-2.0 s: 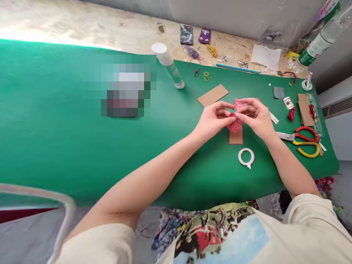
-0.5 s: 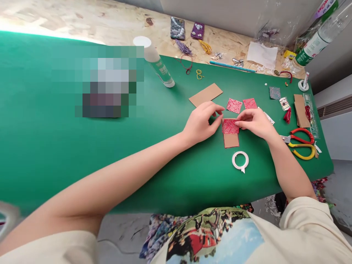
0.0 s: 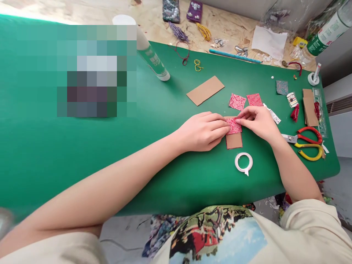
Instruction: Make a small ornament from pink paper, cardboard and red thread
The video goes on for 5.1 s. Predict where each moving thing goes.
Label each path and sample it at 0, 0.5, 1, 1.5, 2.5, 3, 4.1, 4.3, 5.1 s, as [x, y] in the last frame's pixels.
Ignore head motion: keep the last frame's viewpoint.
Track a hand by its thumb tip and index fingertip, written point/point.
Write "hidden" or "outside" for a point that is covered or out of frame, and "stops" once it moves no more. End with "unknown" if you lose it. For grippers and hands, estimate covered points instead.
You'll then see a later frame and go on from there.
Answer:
pink patterned paper square: [255, 100] [255, 100] [255, 100] [253, 101] [259, 91] [235, 116] [233, 127] [233, 128] [250, 131]
left hand: [224, 135]/[232, 133] [225, 138]/[235, 132] [226, 140]/[234, 134] [225, 139]/[233, 133] [226, 138]/[232, 131] [228, 122]/[226, 105] [230, 123]/[226, 115] [231, 123]/[226, 116] [221, 127]/[231, 128]
right hand: [235, 122]/[237, 121] [235, 121]/[235, 119] [234, 121]/[235, 120] [252, 103]/[251, 104] [258, 96]/[268, 86] [236, 122]/[241, 100] [234, 124]/[235, 112] [234, 125]/[235, 115] [251, 125]/[255, 122]

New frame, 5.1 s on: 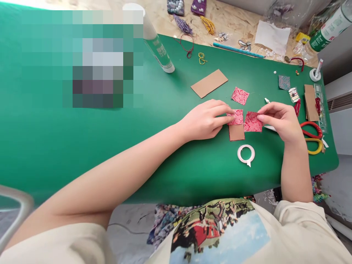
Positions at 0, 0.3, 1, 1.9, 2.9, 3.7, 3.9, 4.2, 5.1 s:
pink patterned paper square: [253, 122] [242, 133] [237, 133] stops
scissors with red and yellow handles: [304, 135] [304, 135] [304, 135] [304, 135] [303, 129] [296, 124] stops
right hand: [254, 117]/[258, 114] [242, 131]/[245, 127] [240, 127]/[242, 130] [269, 130]/[262, 124] [260, 112]/[258, 108] [238, 146]/[231, 138] [238, 147]/[230, 138] [239, 146]/[230, 138] [238, 146]/[232, 135]

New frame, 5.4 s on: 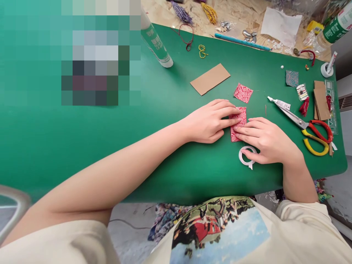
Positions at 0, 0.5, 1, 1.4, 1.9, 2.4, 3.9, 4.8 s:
pink patterned paper square: [237, 133] [237, 132] [237, 133] [237, 133] [237, 133] [258, 113] [261, 99] [261, 99]
pink patterned paper square: [243, 92] [243, 92] [243, 92] [243, 92] [243, 92] [243, 92] [241, 130] [239, 132]
left hand: [224, 126]/[240, 121] [223, 126]/[241, 121] [223, 124]/[241, 121] [222, 125]/[242, 122] [222, 125]/[242, 122] [222, 125]/[242, 121] [215, 116]/[242, 103] [215, 118]/[242, 106]
right hand: [242, 146]/[234, 135] [242, 146]/[234, 135] [246, 140]/[236, 136] [244, 145]/[236, 137] [243, 136]/[236, 138] [263, 115]/[250, 103] [242, 130]/[246, 123] [243, 128]/[244, 125]

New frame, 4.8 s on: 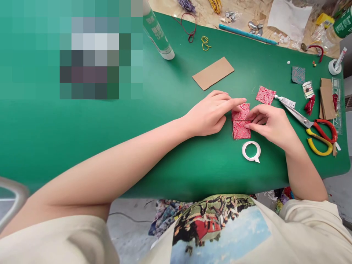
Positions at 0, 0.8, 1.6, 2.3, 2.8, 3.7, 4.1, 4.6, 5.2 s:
pink patterned paper square: [242, 129] [241, 129] [242, 137] [239, 134] [239, 133] [239, 131] [240, 133] [239, 131] [239, 130]
left hand: [217, 114]/[246, 102] [229, 114]/[242, 117] stops
right hand: [246, 126]/[248, 122] [232, 168]/[236, 136] [232, 166]/[239, 132] [234, 170]/[236, 138] [235, 162]/[238, 137] [233, 164]/[238, 134] [232, 163]/[237, 134] [232, 162]/[236, 137] [232, 159]/[238, 132]

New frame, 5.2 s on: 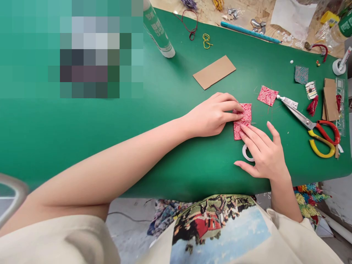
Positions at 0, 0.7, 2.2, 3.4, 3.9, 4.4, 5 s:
pink patterned paper square: [240, 131] [241, 130] [243, 119] [242, 116] [242, 118] [243, 117] [241, 115]
left hand: [230, 116]/[243, 120] [230, 118]/[244, 120] [239, 122]/[245, 108] [243, 116]/[241, 98] [243, 120]/[242, 101] [243, 119]/[242, 100] [242, 115]/[240, 97]
right hand: [233, 160]/[239, 133] [232, 164]/[237, 135] [248, 113]/[259, 108] [259, 106]/[258, 116] [243, 108]/[241, 110] [261, 93]/[263, 96] [256, 102]/[255, 108]

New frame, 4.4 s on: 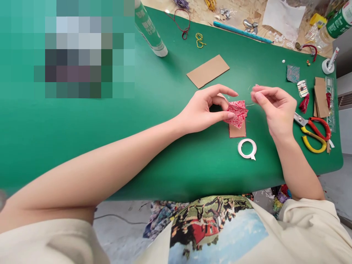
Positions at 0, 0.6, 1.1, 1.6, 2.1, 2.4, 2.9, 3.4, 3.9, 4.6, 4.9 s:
pink patterned paper square: [238, 115] [236, 113] [235, 113] [233, 114] [233, 114] [232, 114] [231, 109] [234, 107] [242, 117] [241, 122] [242, 121]
scissors with red and yellow handles: [304, 123] [304, 123] [304, 123] [304, 123] [304, 123] [304, 123] [303, 124] [303, 125] [313, 153] [339, 188] [280, 171]
left hand: [237, 117]/[236, 99] [236, 113]/[235, 95] [238, 113]/[235, 97] [237, 114]/[235, 97] [238, 114]/[235, 100] [238, 115]/[235, 101] [239, 111]/[232, 104] [243, 111]/[234, 105] [253, 120]/[243, 112] [257, 116]/[242, 113] [254, 116]/[240, 109]
right hand: [254, 91]/[257, 94] [249, 100]/[249, 106] [239, 110]/[241, 109] [236, 118]/[240, 107] [242, 107]/[243, 106] [238, 111]/[243, 107] [315, 135]/[314, 125] [317, 143]/[315, 138] [295, 170]/[302, 160] [312, 184]/[309, 181] [279, 207]/[256, 171]

